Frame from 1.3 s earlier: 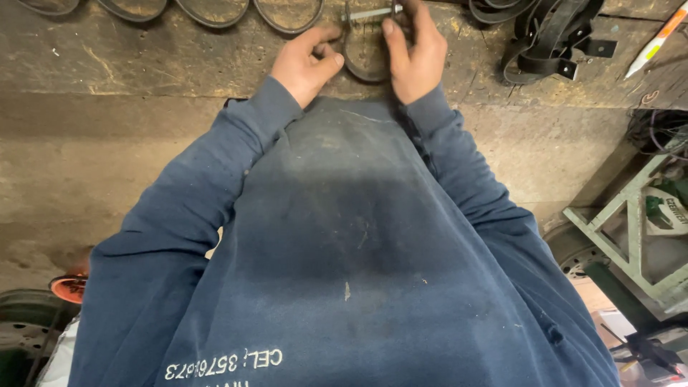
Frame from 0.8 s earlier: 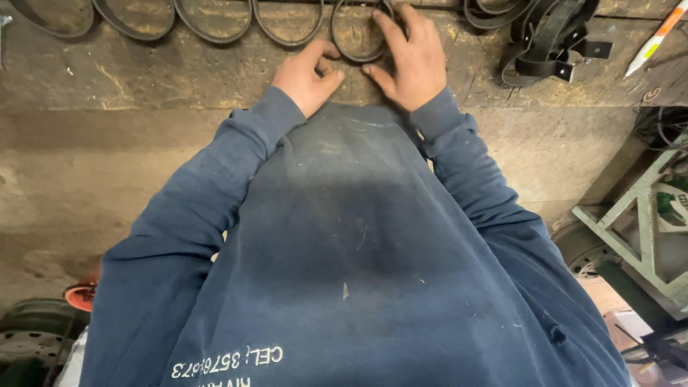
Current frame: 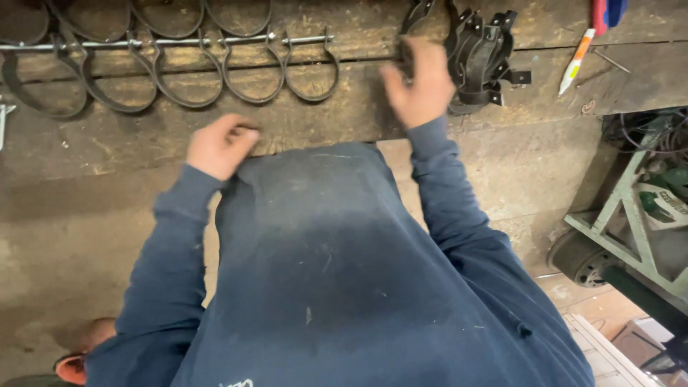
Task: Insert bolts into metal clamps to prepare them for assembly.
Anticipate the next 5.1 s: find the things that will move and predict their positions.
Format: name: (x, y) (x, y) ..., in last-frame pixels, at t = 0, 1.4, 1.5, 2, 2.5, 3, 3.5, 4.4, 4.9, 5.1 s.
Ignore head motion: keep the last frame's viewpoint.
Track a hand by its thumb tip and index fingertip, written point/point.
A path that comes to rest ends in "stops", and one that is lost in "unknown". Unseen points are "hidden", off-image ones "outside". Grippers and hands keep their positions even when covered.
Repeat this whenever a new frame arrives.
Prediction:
black metal ring clamp: (427, 30) (369, 109) (369, 109) (369, 109) (369, 109) (369, 109) (364, 117) (356, 121) (346, 126) (342, 126)
silver bolt: hidden (332, 143) (336, 146) (334, 137) (320, 141) (329, 135) (329, 104) (335, 109) (324, 121) (328, 111)
small silver nut: hidden (351, 144) (351, 142) (349, 134) (344, 136) (342, 131) (370, 115) (369, 121) (358, 127) (356, 127)
left hand: (252, 136)/(252, 125) (310, 148)/(311, 140) (320, 149)/(318, 143) (316, 143)/(310, 138) (322, 146)/(315, 133) (322, 141)/(315, 136) (318, 107)/(320, 100) (326, 117)/(326, 89) (322, 124)/(315, 118) (321, 117)/(318, 114)
right hand: (387, 65)/(408, 37) (358, 136)/(362, 146) (356, 138)/(359, 146) (355, 145)/(356, 124) (347, 140)/(344, 129) (344, 137)/(342, 127) (369, 121)/(372, 108) (365, 126)/(367, 115) (352, 132)/(355, 123) (351, 134)/(353, 125)

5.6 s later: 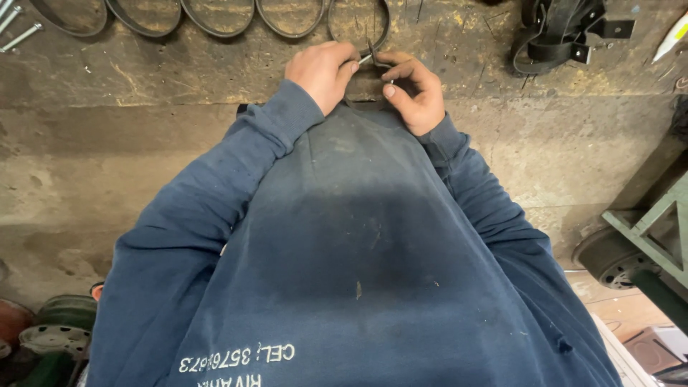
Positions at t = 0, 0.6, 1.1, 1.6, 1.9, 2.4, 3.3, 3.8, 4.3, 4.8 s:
black metal ring clamp: (365, 82) (349, 88) (360, 93) (367, 91) (367, 92) (368, 93) (363, 100) (365, 100) (372, 101) (383, 101)
silver bolt: (363, 59) (365, 60) (380, 70) (384, 71) (383, 75) (382, 79) (381, 87) stops
small silver nut: (391, 82) (396, 79) (392, 65) (393, 70) (391, 74) (389, 79) (390, 87) stops
left hand: (355, 63)/(349, 62) (359, 62)/(353, 61) (369, 73)/(362, 69) (372, 76)/(363, 73) (372, 77)/(362, 73) (372, 79)/(359, 75) (374, 93)/(364, 83) stops
right hand: (384, 89)/(388, 81) (390, 83)/(388, 75) (400, 66)/(398, 50) (394, 76)/(389, 57) (396, 79)/(389, 60) (394, 80)/(389, 65) (408, 69)/(403, 75) (408, 86)/(399, 86) (404, 97)/(400, 81) (403, 105)/(399, 80)

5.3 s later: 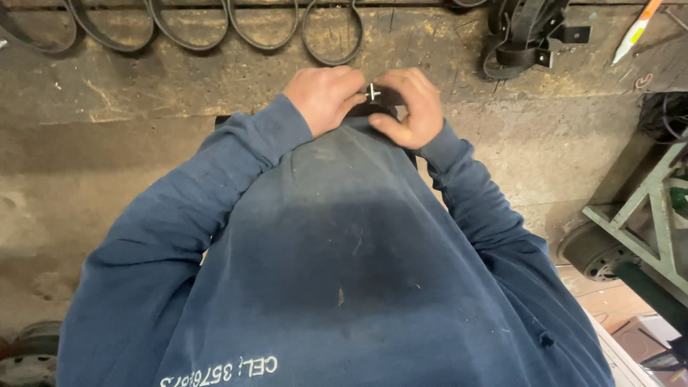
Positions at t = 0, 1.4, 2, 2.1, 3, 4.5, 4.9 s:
black metal ring clamp: (372, 105) (356, 100) stops
silver bolt: (371, 94) (356, 88) (362, 90) (364, 92) (363, 91) (358, 86) (358, 84)
left hand: (362, 100)/(354, 89) (328, 98)/(334, 80) (339, 98)/(333, 88) (341, 100)/(333, 89) (341, 99)/(334, 88) (333, 99)/(332, 76) (334, 99)/(332, 79)
right hand: (371, 119)/(380, 81) (376, 96)/(383, 75) (390, 91)/(393, 81) (392, 92)/(396, 77) (392, 92)/(390, 63) (381, 97)/(384, 64) (381, 96)/(383, 66)

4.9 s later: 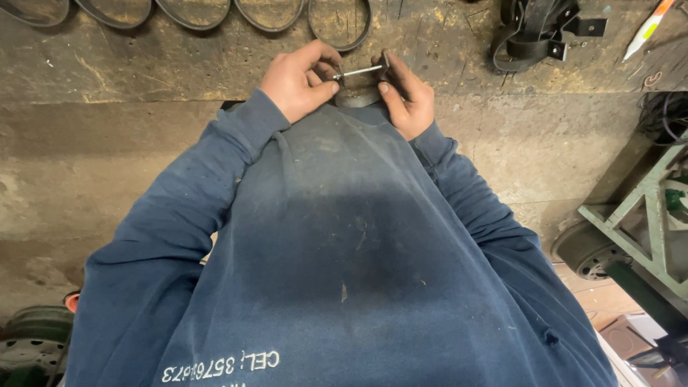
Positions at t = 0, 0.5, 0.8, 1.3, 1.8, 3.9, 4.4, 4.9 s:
left hand: (336, 85)/(335, 64) (337, 85)/(337, 66) (331, 82)/(338, 64) (335, 85)/(344, 67) (338, 86)/(345, 67) (328, 33)/(335, 27) (331, 37)/(340, 28) (334, 38)/(338, 31)

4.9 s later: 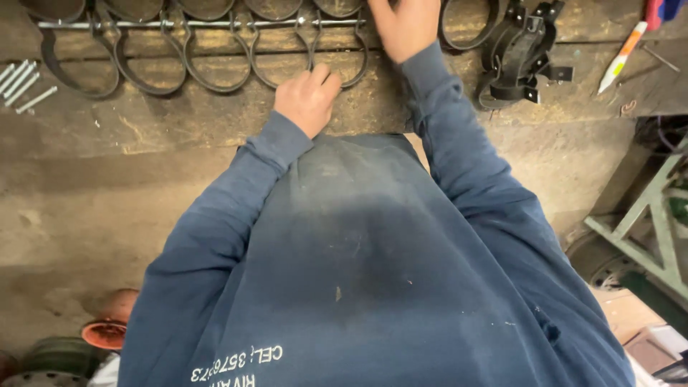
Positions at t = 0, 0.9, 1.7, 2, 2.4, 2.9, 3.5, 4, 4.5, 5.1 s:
black metal ring clamp: (469, 20) (425, 75) (398, 123) (398, 123) (398, 123) (398, 123) (398, 123) (398, 123) (351, 104) (357, 107)
silver bolt: (37, 100) (37, 100) (88, 118) (224, 146) (323, 155) (332, 148) (338, 152) (315, 133) (321, 81) (331, 89)
left hand: (330, 89)/(334, 83) (110, 119)/(100, 102) (91, 152)/(87, 140) (210, 155)/(208, 140) (324, 159)/(317, 148) (324, 156)/(308, 156) (327, 158)/(315, 161) (305, 137)/(289, 139) (306, 85)/(302, 78) (319, 92)/(317, 89)

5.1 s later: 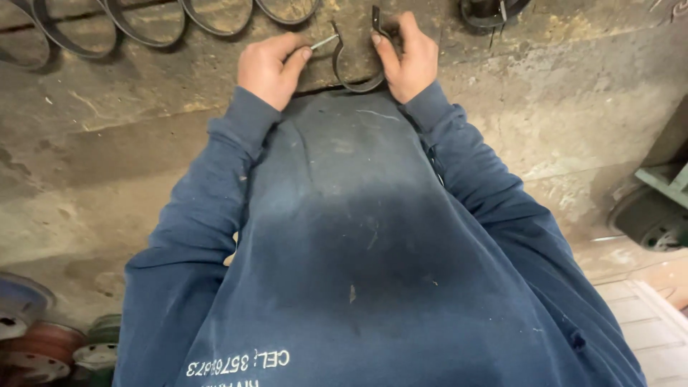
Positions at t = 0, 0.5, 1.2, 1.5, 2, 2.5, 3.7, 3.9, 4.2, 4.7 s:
black metal ring clamp: (360, 60) (364, 64) (348, 80) (344, 80) (340, 79) (330, 74) (338, 75) stops
silver bolt: (324, 43) (330, 50) (344, 58) (341, 50) (340, 46) (338, 50) (342, 54) (344, 54) (346, 57) (345, 60)
left hand: (308, 49)/(306, 46) (314, 59)/(316, 64) (330, 53)/(326, 66) (332, 51)/(319, 56) (330, 47)/(322, 52) (323, 50)/(320, 51) (333, 52)/(324, 54) (333, 52)/(324, 55) (336, 55)/(329, 55) (335, 61)/(328, 61)
right hand: (376, 35)/(390, 27) (381, 38)/(394, 32) (363, 57)/(372, 47) (357, 58)/(367, 47) (350, 57)/(360, 47) (393, 62)/(379, 41) (356, 60)/(345, 14) (356, 58)/(342, 9) (356, 62)/(350, 6) (360, 60)/(358, 45)

